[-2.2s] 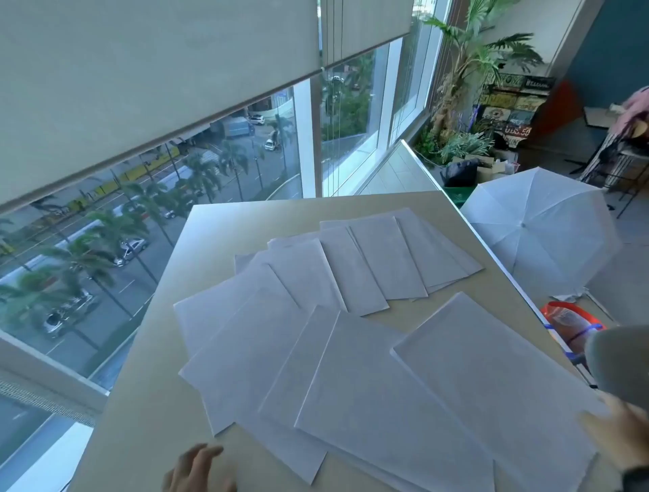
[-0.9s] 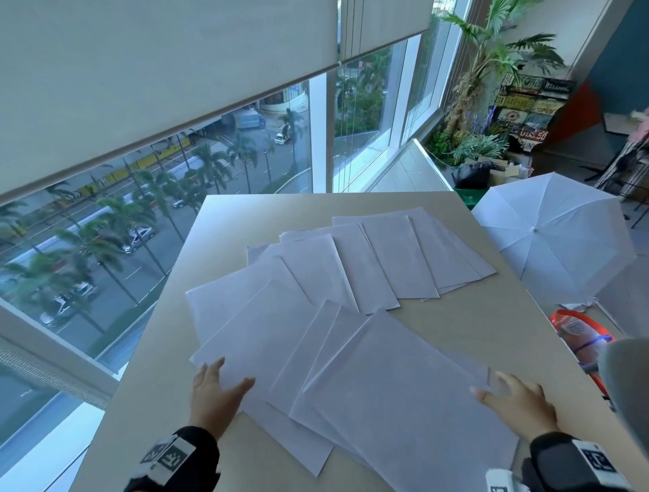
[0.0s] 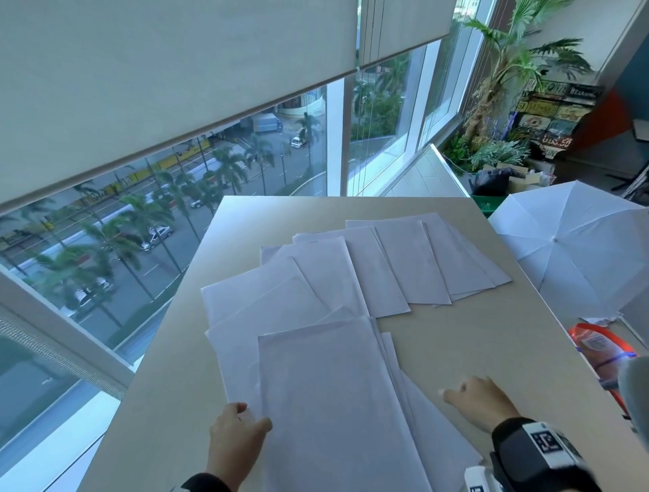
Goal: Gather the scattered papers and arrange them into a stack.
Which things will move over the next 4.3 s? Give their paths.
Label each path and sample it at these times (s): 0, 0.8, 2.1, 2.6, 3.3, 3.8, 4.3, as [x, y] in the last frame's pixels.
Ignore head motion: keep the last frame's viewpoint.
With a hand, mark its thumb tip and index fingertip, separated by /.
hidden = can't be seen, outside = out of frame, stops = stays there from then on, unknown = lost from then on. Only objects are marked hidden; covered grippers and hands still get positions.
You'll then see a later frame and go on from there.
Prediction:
stack of white papers: [335, 396] [340, 403] [319, 380] [308, 386] [284, 351] [286, 348] [288, 333]
left hand: [269, 426]/[251, 408] [279, 435]/[262, 435] [271, 398]/[250, 395] [272, 398]/[255, 396] [236, 360]/[208, 364] unknown
right hand: [440, 393]/[462, 403] [401, 394]/[416, 393] [361, 359]/[354, 346] [357, 364]/[362, 357] [345, 341]/[357, 325] [338, 342]/[347, 344] [333, 339]/[338, 336]

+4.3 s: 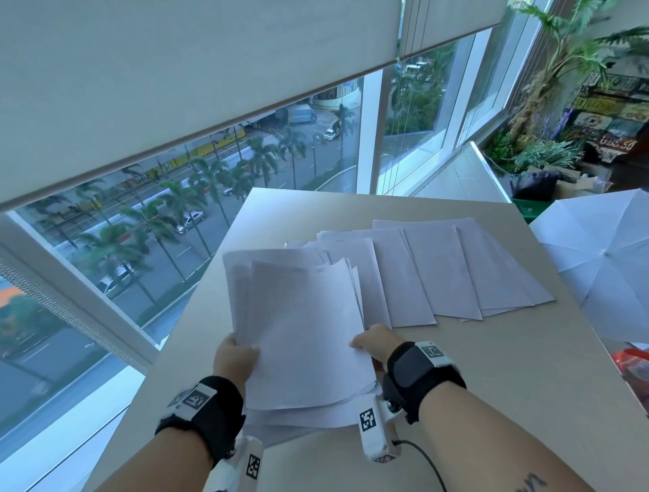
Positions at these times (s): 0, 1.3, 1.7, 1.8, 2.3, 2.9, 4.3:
stack of white papers: [304, 335] [360, 302] [367, 298] [368, 296] [376, 297] [417, 308] [469, 339]
left hand: [258, 352]/[258, 337] [313, 305]/[303, 308] [317, 305]/[306, 308] [318, 303]/[305, 306] [329, 301]/[319, 297] [364, 306]/[361, 298] [409, 332]/[407, 312]
right hand: [351, 346]/[356, 344] [443, 330]/[439, 306] [482, 310]/[488, 299] [489, 311]/[500, 298] [474, 310]/[502, 293] [484, 329]/[511, 309] [530, 359]/[590, 362]

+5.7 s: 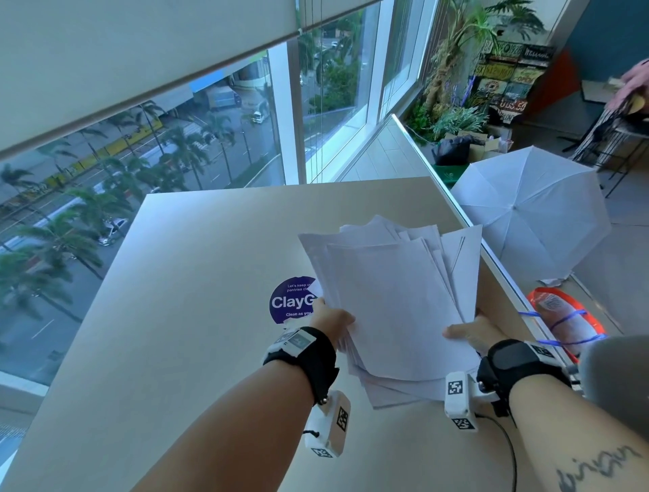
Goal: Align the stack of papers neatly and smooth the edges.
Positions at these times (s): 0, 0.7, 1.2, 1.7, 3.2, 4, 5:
stack of white papers: [393, 309] [329, 329] [289, 427] [282, 426] [321, 412] [309, 417] [298, 428]
left hand: [353, 319]/[343, 307] [262, 363]/[260, 332] [206, 482]/[201, 453] [193, 423]/[188, 432] [248, 413]/[236, 371] [256, 426]/[254, 410] [223, 421]/[208, 391]
right hand: [442, 337]/[448, 328] [396, 360]/[388, 327] [386, 416]/[403, 375] [349, 391]/[365, 372] [377, 382]/[394, 360] [369, 386]/[385, 372] [363, 382]/[378, 380]

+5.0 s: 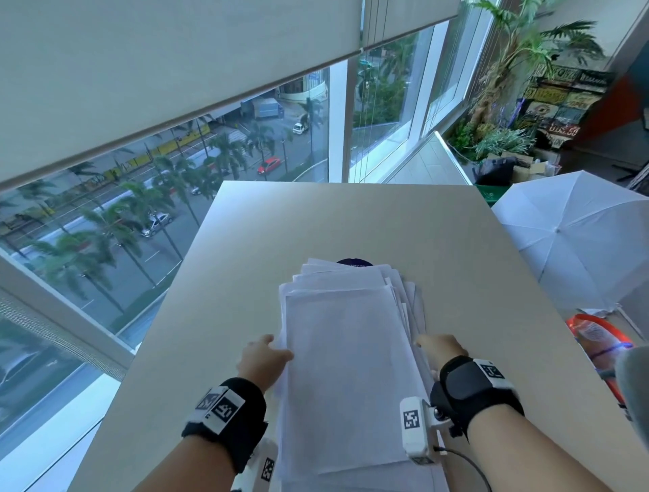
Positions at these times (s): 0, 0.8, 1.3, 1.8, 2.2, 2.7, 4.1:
stack of white papers: [350, 375] [356, 380] [356, 381] [347, 383] [345, 382] [343, 392] [343, 402]
left hand: [294, 355]/[276, 337] [307, 359]/[296, 358] [314, 370]/[310, 355] [286, 376]/[286, 361] [289, 375]/[280, 357] [267, 393]/[272, 398] [297, 388]/[279, 370]
right hand: [409, 346]/[420, 350] [413, 353]/[425, 353] [406, 358]/[434, 341] [411, 367]/[415, 346] [401, 362]/[421, 341] [406, 374]/[418, 355] [383, 379]/[407, 345]

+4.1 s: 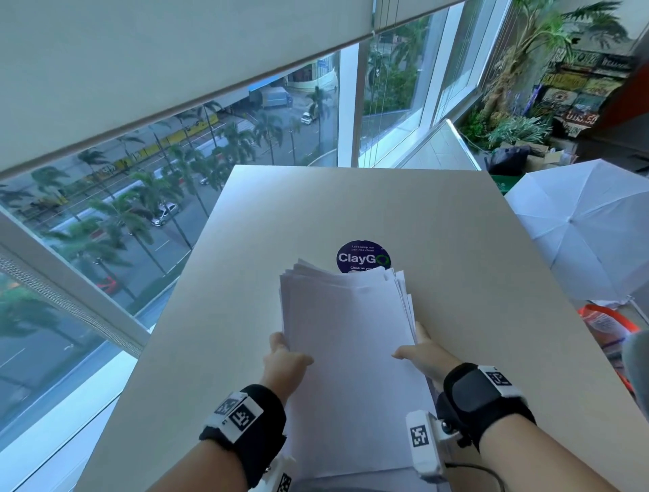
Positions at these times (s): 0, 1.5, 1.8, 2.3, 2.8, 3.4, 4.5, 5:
stack of white papers: [352, 373] [353, 367] [351, 344] [353, 238] [348, 224] [337, 269] stops
left hand: [308, 358]/[290, 342] [313, 361]/[311, 344] [310, 341]/[309, 321] [297, 278]/[294, 249] [288, 252]/[284, 248] [288, 273]/[276, 260] [293, 281]/[287, 267] [303, 312]/[297, 293]
right hand: [391, 352]/[414, 322] [398, 340]/[405, 332] [397, 322]/[393, 311] [420, 254]/[419, 234] [406, 258]/[404, 247] [398, 259]/[399, 246] [389, 264]/[391, 245] [374, 302]/[379, 275]

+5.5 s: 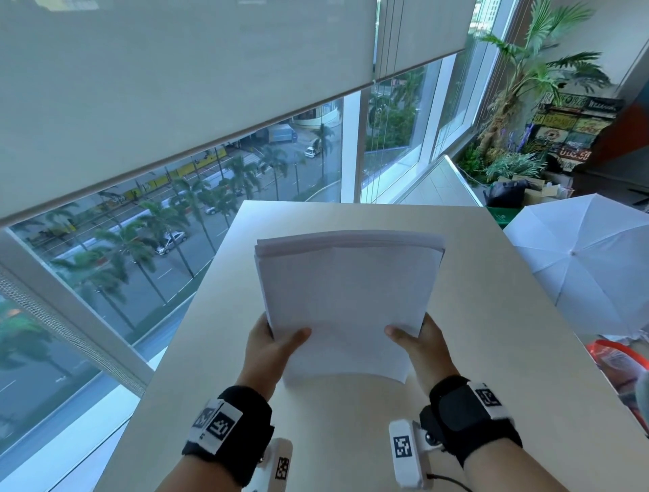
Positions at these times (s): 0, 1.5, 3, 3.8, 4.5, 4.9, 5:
left hand: [310, 336]/[302, 314] [299, 307]/[295, 286] [293, 300]/[296, 281] [293, 301]/[295, 282] [293, 299]/[295, 281] [293, 299]/[295, 281] [298, 296]/[293, 280]
right hand: [381, 331]/[388, 309] [425, 266]/[445, 193] [401, 267]/[422, 193] [468, 252]/[444, 248] [474, 226]/[445, 224] [381, 286]/[390, 252] [388, 284]/[392, 261]

